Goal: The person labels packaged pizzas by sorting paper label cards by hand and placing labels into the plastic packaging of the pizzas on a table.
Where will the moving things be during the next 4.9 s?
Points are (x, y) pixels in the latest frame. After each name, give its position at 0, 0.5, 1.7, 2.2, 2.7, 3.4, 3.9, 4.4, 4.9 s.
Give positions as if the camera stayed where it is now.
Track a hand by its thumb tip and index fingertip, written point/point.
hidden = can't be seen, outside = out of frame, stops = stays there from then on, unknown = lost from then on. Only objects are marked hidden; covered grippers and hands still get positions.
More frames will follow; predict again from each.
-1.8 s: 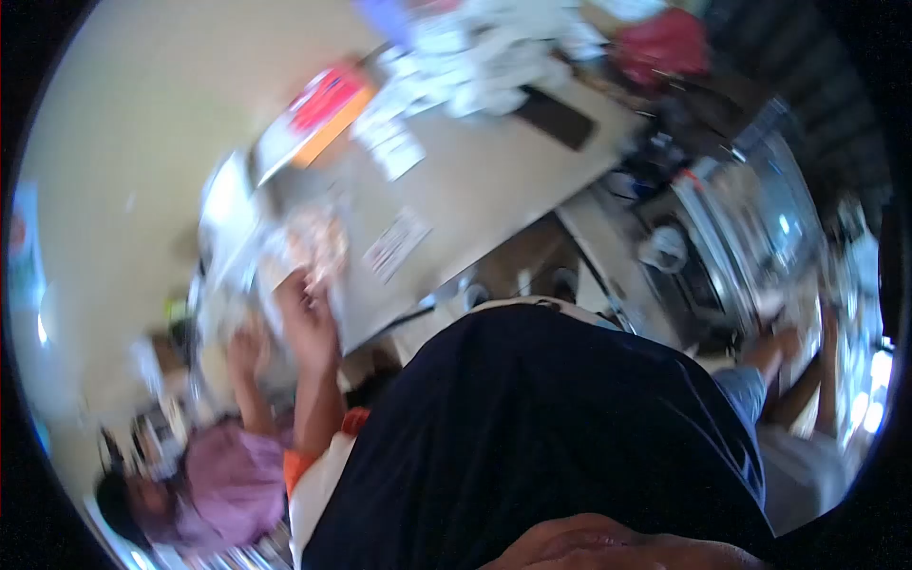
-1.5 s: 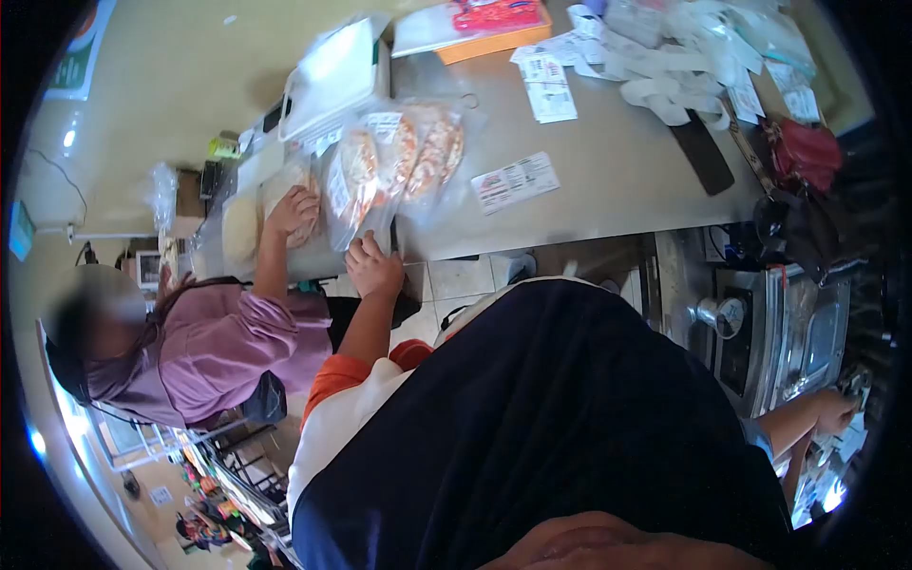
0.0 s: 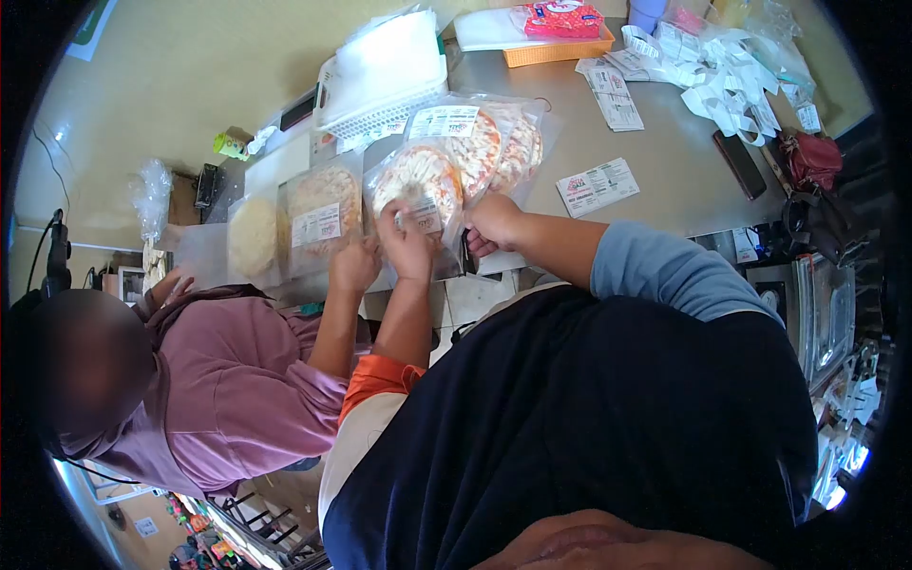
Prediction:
bagged pizza with label and white topping: (418, 187) (421, 195) (487, 140) (491, 132) (497, 130) (836, 226) (868, 344) (864, 329) (849, 430)
stack of bagged pizzas: (484, 142) (484, 142) (494, 138) (499, 132) (500, 120) (800, 214) (864, 344) (860, 329) (846, 425)
left hand: (410, 210)/(405, 210) (401, 226)/(397, 246) (450, 111)/(451, 126) (457, 103)/(463, 122) (458, 119)/(465, 126) (777, 167)/(762, 156) (864, 307)/(855, 304) (854, 300)/(846, 280) (718, 155)/(713, 143)
right hand: (459, 209)/(465, 227) (457, 199)/(457, 207) (515, 184)/(529, 185) (504, 150)/(531, 153) (524, 124)/(517, 129) (831, 237)/(813, 218) (850, 433)/(842, 408) unknown

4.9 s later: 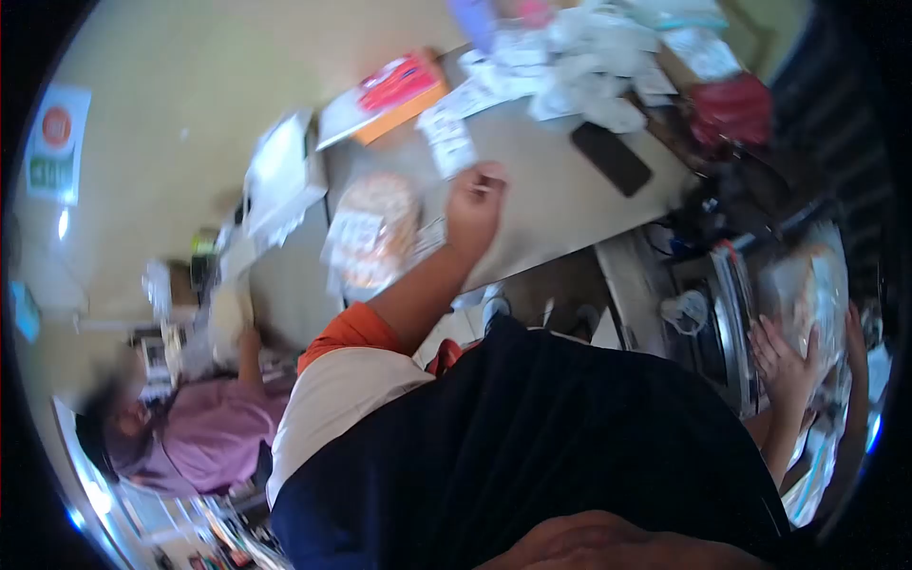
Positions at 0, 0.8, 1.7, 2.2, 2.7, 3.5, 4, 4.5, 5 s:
bagged pizza with label and reddish topping: (373, 231) (373, 231) (486, 216) (795, 348) (807, 304) (812, 296) stops
stack of white label cards: (425, 239) (425, 239) (425, 239) hidden hidden (444, 234) (427, 274) (437, 268) (424, 271)
red rubber band: hidden (388, 173) (388, 173) (388, 173) (388, 173) (388, 173) (388, 173) (387, 174) (436, 262)
left hand: (498, 186)/(493, 174) (323, 275)/(323, 281) (344, 193)/(363, 185) (803, 319)/(796, 321) (785, 271)/(776, 273) (431, 264)/(409, 221) (418, 299)/(400, 272) (418, 297)/(404, 270) (418, 300)/(406, 266)
right hand: (804, 334)/(768, 321) (771, 329)/(770, 316) (611, 311)/(560, 316) (817, 394)/(816, 374) (819, 349)/(819, 341) (630, 235)/(645, 209) (438, 284)/(420, 254) (379, 188)/(380, 184) (433, 266)/(436, 267)

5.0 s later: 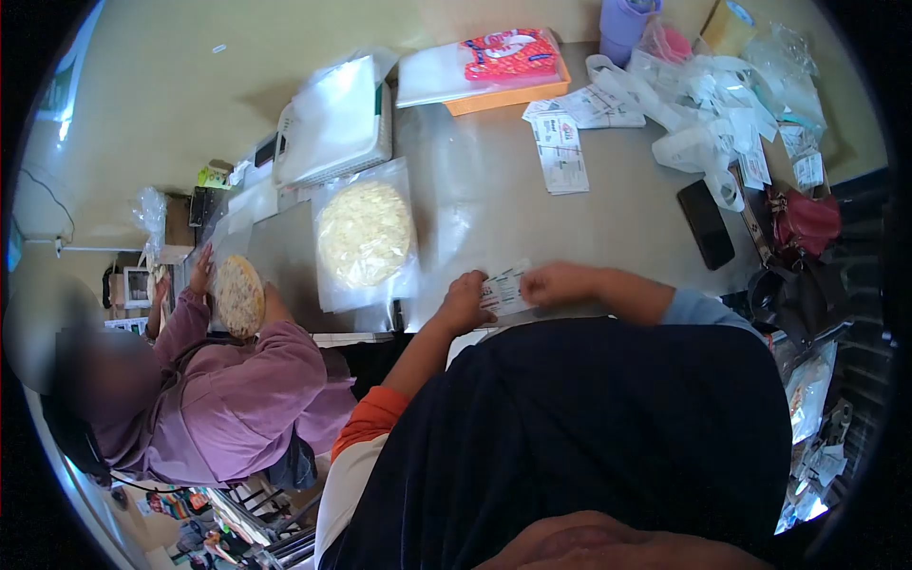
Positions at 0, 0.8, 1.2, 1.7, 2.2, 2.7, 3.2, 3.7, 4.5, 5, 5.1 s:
stack of white label cards: (506, 289) (517, 247) (516, 260) (527, 239) (574, 282) (553, 234) (502, 140) stops
red rubber band: (527, 288) (568, 238) (542, 245) (540, 237) (563, 266) (551, 231) (501, 141) stops
left hand: (492, 319)/(483, 277) (498, 274)/(490, 257) (497, 275)/(492, 264) (530, 254)/(513, 233) (559, 270)/(575, 262) (514, 233)/(513, 223) (505, 261)/(497, 246) stops
right hand: (532, 298)/(532, 298) (563, 254)/(563, 207) (547, 254)/(543, 237) (551, 241)/(543, 224) (585, 271)/(564, 258) (570, 221)/(559, 211) (528, 193)/(531, 199) (628, 136)/(630, 122) (619, 127)/(624, 101) (622, 135)/(628, 101) (620, 135)/(628, 102)

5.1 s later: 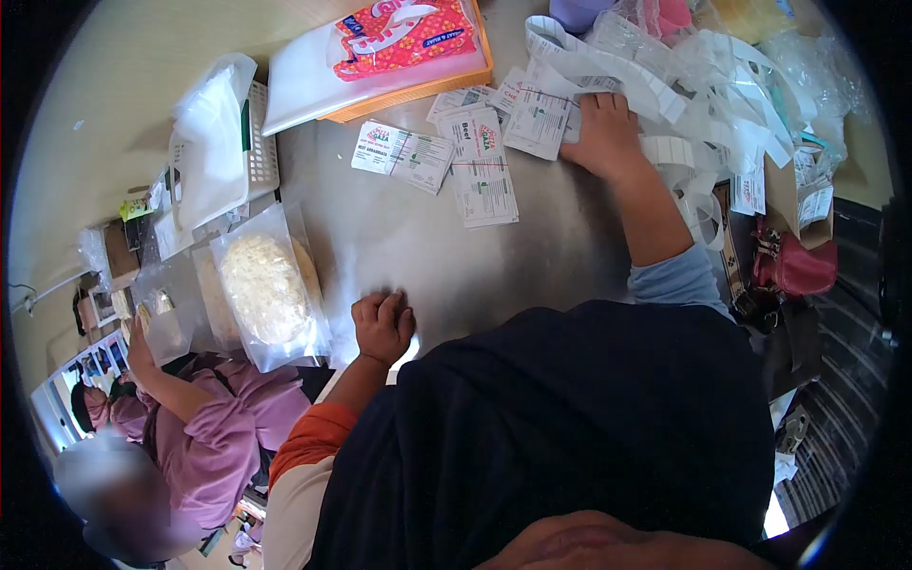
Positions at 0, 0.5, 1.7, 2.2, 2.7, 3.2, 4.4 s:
stack of cheese label cards: (573, 120) (546, 146) (432, 348) (433, 334) (422, 334) (431, 316) (425, 340)
red rubber band: hidden (564, 134) (455, 292) hidden hidden hidden (381, 293)
left hand: (407, 311)/(400, 295) (403, 314)/(394, 297) (444, 351)/(443, 346) (391, 357)/(391, 348) (378, 374)/(376, 362) (380, 417)/(375, 406) (365, 336)/(369, 328)
right hand: (567, 143)/(585, 93) (590, 164)/(567, 166) (464, 357)/(458, 313) (467, 348)/(467, 302) (462, 343)/(457, 319) (470, 333)/(467, 293) (468, 349)/(457, 315)

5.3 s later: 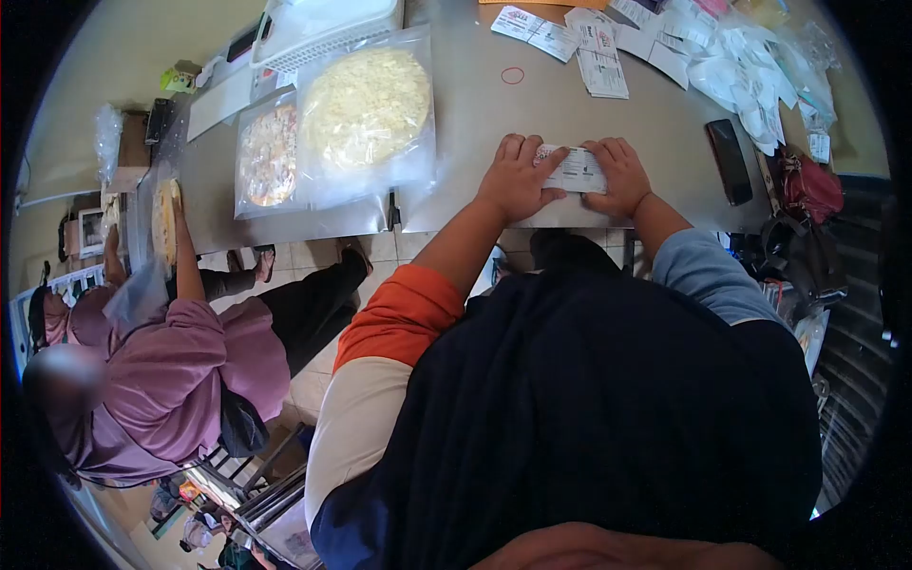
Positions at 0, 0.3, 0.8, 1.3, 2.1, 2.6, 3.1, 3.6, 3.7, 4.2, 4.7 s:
stack of cheese label cards: (571, 170) (571, 169) (556, 167) (546, 166) (548, 167) (556, 179) (559, 182) (556, 186) (556, 186) (561, 180) (564, 184)
long white sticker strip: hidden hidden hidden hidden hidden (659, 22) (659, 22) (639, 9) (635, 9) (643, 0) outside
left hand: (564, 194)/(566, 151) (562, 192)/(565, 149) (490, 154)/(466, 130) (415, 145)/(405, 137) (424, 154)/(403, 141) (560, 195)/(570, 162) (560, 192)/(571, 166) (558, 193)/(569, 165) (559, 193)/(570, 165) (562, 192)/(573, 163) (556, 193)/(561, 158)
right hand: (593, 196)/(589, 147) (591, 195)/(584, 144) (596, 193)/(592, 147) (597, 190)/(597, 146) (596, 191)/(595, 146) (596, 197)/(591, 146) (661, 75)/(663, 68) (635, 13)/(624, 19) (637, 13)/(627, 16) outside (673, 5)/outside

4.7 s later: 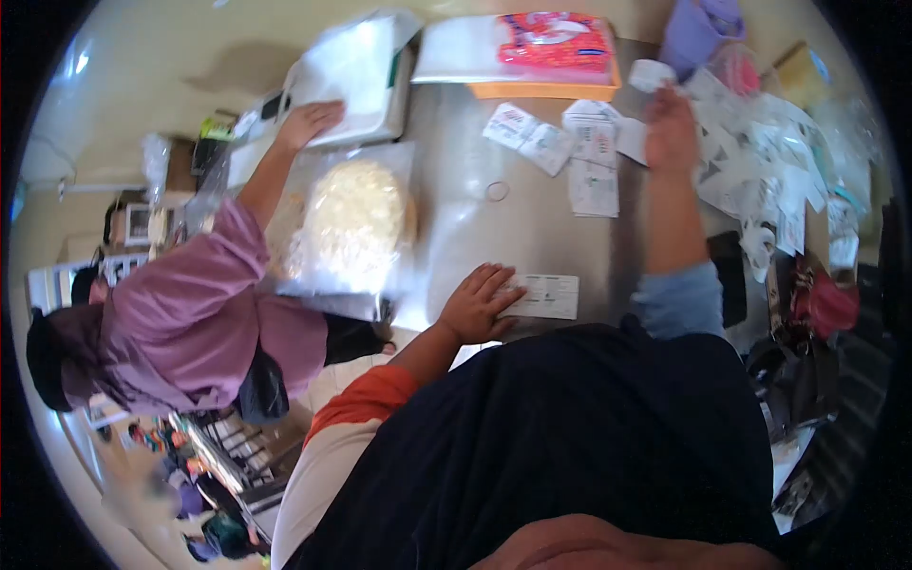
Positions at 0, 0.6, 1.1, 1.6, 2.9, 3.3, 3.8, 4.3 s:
long white sticker strip: (656, 77) (559, 300) (547, 316) (590, 308) (742, 267) (653, 299) (620, 290) (618, 283)
left hand: (513, 320)/(521, 290) (502, 291)/(522, 294) (527, 311)/(535, 319) (544, 346)/(546, 338) (527, 304)/(522, 300) (531, 306)/(525, 300) (526, 305)/(513, 277) (517, 299)/(516, 279)
right hand: (683, 102)/(672, 89) (547, 363)/(550, 364) (532, 382)/(532, 373) (632, 287)/(605, 299) (807, 316)/(784, 297) (652, 315)/(632, 311) (576, 317)/(581, 318) (589, 309)/(584, 297)

